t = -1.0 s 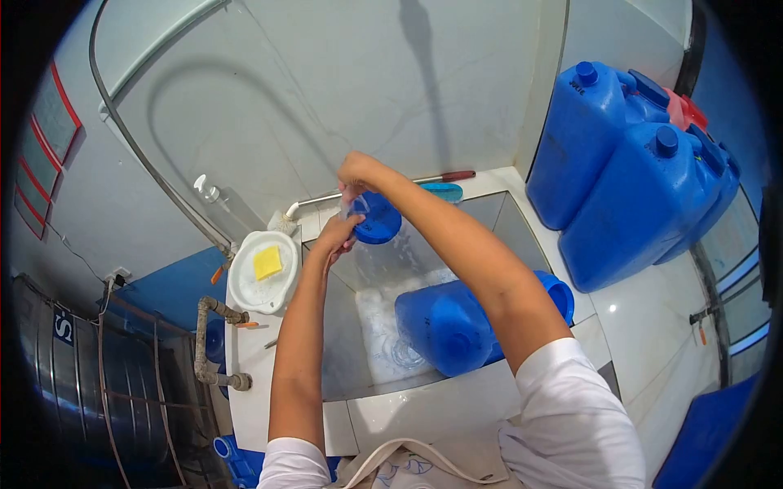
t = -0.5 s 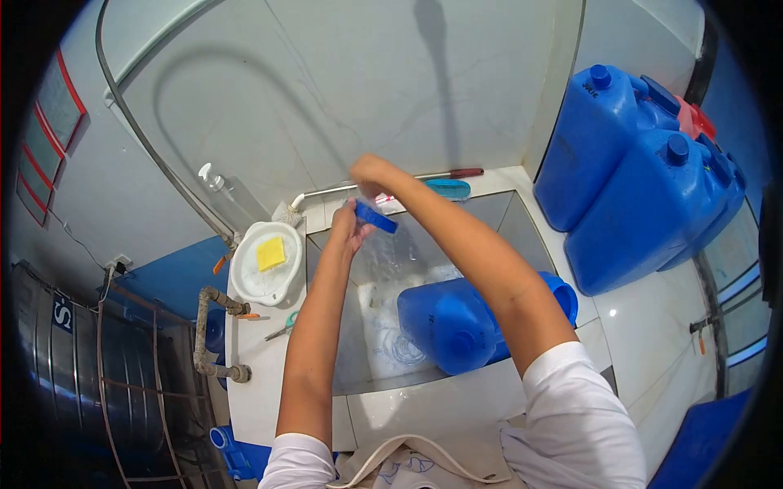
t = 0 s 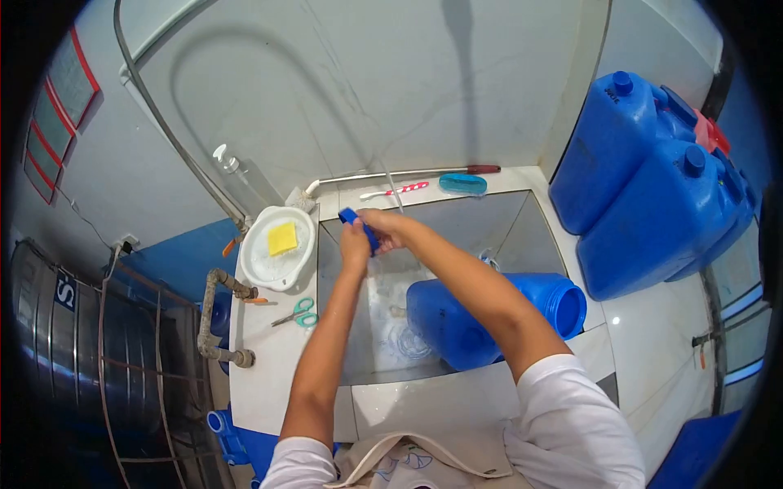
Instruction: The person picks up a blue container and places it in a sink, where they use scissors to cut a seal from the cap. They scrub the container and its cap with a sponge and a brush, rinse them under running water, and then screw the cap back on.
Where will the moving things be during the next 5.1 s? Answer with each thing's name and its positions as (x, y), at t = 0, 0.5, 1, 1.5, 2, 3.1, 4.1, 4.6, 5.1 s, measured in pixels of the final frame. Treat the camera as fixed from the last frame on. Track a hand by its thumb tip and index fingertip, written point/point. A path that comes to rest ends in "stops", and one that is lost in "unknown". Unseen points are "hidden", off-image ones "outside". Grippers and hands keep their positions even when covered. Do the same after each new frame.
large round blue cap: (361, 230) (402, 220) (396, 198) (384, 202) (388, 191) (492, 283) (509, 295) hidden hidden
blue plastic water container: (475, 318) (475, 318) (475, 318) (467, 320) (419, 324) (437, 305) (438, 312) (654, 331) (734, 337)
left hand: (357, 214)/(366, 219) (403, 200)/(402, 197) (391, 236)/(398, 224) (523, 339)/(528, 322) (397, 339)/(388, 334) (423, 304)/(415, 296) (414, 309)/(412, 291) (737, 336)/(740, 275) unknown
right hand: (362, 210)/(358, 224) (380, 170)/(373, 174) (417, 225)/(402, 216) (403, 224)/(390, 222) (402, 224)/(394, 222) (517, 249)/(513, 241) (542, 200)/(561, 161) (637, 443)/(677, 440) (692, 352)/(722, 355)

